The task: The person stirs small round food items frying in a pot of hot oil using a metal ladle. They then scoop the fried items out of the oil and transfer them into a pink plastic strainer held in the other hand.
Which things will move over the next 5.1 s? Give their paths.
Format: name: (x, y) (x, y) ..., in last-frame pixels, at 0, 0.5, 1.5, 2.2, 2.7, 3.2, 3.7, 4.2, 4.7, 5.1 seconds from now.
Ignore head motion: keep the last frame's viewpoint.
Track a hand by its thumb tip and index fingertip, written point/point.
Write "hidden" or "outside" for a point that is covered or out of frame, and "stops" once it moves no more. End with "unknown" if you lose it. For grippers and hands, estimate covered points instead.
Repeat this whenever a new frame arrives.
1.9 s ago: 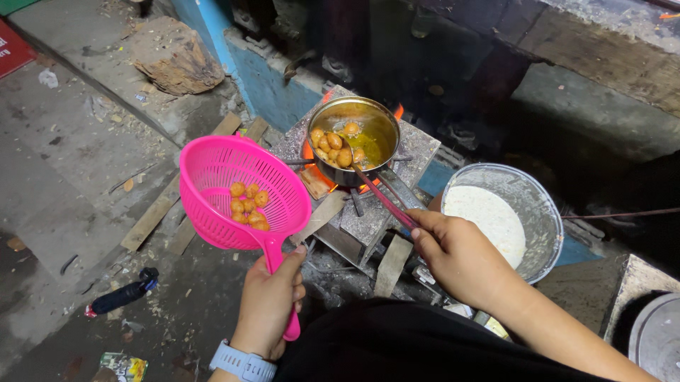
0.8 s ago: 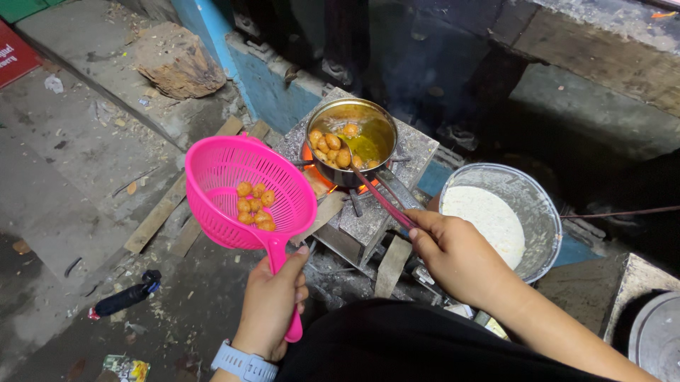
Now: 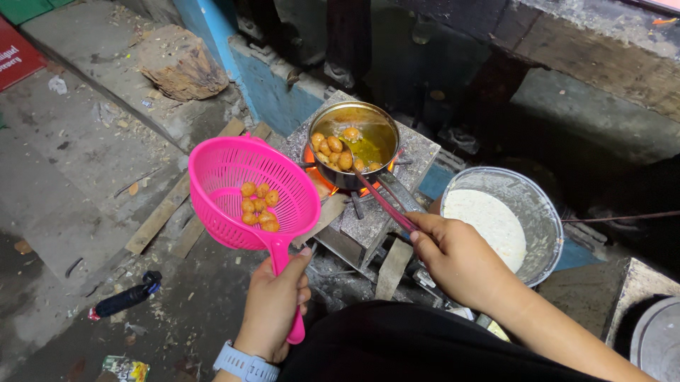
pink plastic strainer: (254, 201) (254, 200) (268, 190) (265, 197) (258, 198) stops
long metal ladle: (370, 188) (370, 186) (357, 186) (413, 148) (394, 169) (381, 180) stops
bunch of golden fried balls: (259, 206) (259, 206) (273, 196) (273, 200) (267, 201) stops
right hand: (410, 235)/(399, 218) (409, 236)/(399, 216) (422, 234)/(402, 220) (463, 163)/(449, 155) (437, 172)/(429, 171) (430, 209)/(417, 197) (428, 210)/(414, 198) (430, 208)/(418, 200) stops

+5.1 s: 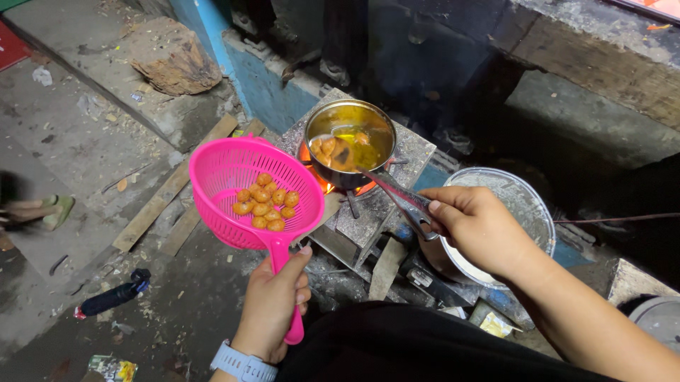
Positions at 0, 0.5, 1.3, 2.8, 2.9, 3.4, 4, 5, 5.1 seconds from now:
long metal ladle: (376, 180) (377, 183) (406, 147) (408, 150) (412, 150) (402, 166) (384, 183) (378, 189) (378, 189)
right hand: (432, 208)/(414, 201) (428, 215)/(411, 210) (454, 173)/(443, 158) (480, 158)/(463, 157) (478, 151)/(464, 151) (458, 173)/(445, 166) (441, 218)/(430, 203) (420, 232)/(419, 214) (421, 233)/(420, 214)

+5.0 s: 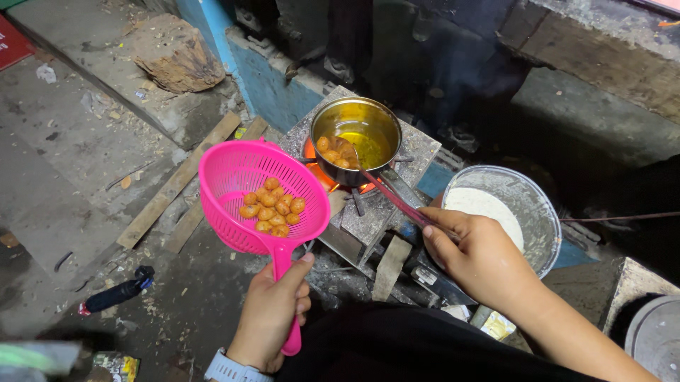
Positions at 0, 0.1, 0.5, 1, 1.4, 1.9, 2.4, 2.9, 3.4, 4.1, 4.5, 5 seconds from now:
right hand: (421, 229)/(420, 212) (422, 231)/(421, 212) (421, 232)/(417, 212) (417, 229)/(413, 210) (420, 228)/(414, 207) (425, 226)/(419, 213) (428, 226)/(415, 215) (426, 227)/(415, 215) (424, 227)/(417, 211) (423, 229)/(417, 214) (433, 227)/(418, 214) (441, 221)/(422, 215)

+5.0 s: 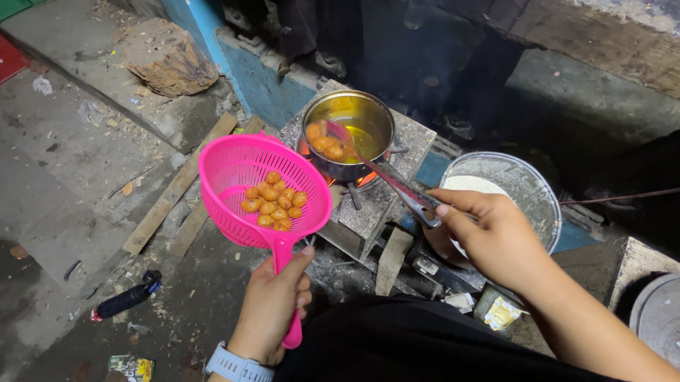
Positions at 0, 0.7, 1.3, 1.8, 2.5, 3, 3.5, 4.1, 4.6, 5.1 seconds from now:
pink plastic strainer: (266, 198) (266, 168) (528, 194) outside outside outside stops
long metal ladle: (377, 171) (382, 185) (650, 253) outside outside outside outside (413, 122) (344, 129) (326, 146)
bunch of golden fried balls: (274, 202) (304, 186) (601, 254) outside outside outside outside outside outside hidden
left hand: (309, 251)/(298, 269) (331, 255)/(325, 277) (568, 323)/(567, 361) outside outside/(656, 380) (637, 326)/(616, 339) (554, 284)/(547, 289) (443, 162)/(455, 169) (365, 165)/(378, 171) (348, 180)/(358, 186)
right hand: (438, 209)/(419, 204) (467, 248)/(449, 221) outside outside outside outside outside (527, 202)/(514, 191) unknown

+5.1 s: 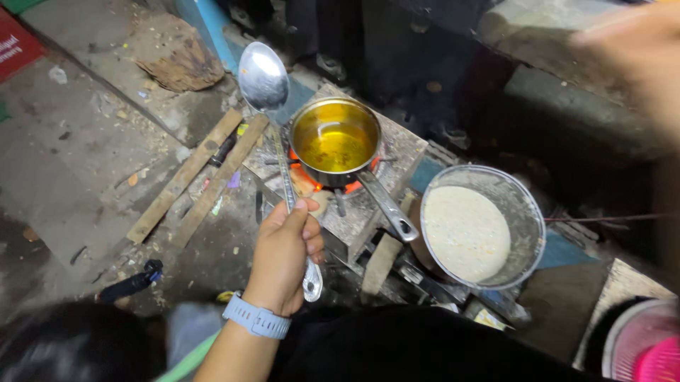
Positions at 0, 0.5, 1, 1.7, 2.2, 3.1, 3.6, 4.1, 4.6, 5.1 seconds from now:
long metal ladle: (285, 170) (258, 147) (272, 144) (278, 155) (276, 161) (273, 154) (275, 158) (266, 158) (269, 164) (287, 162)
small white measuring spoon: hidden (334, 127) (344, 140) (468, 225) (441, 243) (474, 200) (361, 148) (336, 150) (417, 131) (466, 230)
left hand: (306, 203)/(316, 208) (265, 189)/(279, 200) (270, 178)/(279, 188) (281, 185)/(291, 195) (281, 191)/(290, 201) (278, 186)/(287, 196) (276, 198)/(285, 208) (269, 194)/(279, 206) (273, 195)/(282, 204) (290, 192)/(298, 202)
right hand: (524, 80)/(537, 73) (347, 136)/(350, 132) (352, 150)/(353, 140) (493, 227)/(494, 227) (442, 246)/(445, 251) (502, 208)/(499, 214) (374, 149)/(375, 144) (348, 157)/(344, 150) (447, 145)/(447, 146) (477, 238)/(483, 237)

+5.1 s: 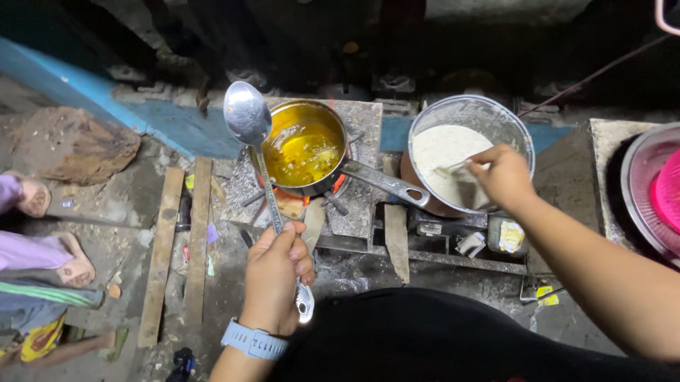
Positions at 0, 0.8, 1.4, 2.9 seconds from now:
long metal ladle: (270, 198) (276, 180) (257, 167) (249, 188)
small white measuring spoon: (455, 168) (435, 173) (456, 152) (416, 111)
left hand: (290, 225)/(302, 230) (294, 208)/(306, 212) (277, 196)/(292, 201) (271, 216)/(283, 219)
right hand: (468, 169)/(473, 165) (450, 170)/(446, 169) (479, 155)/(474, 162) (446, 124)/(447, 129)

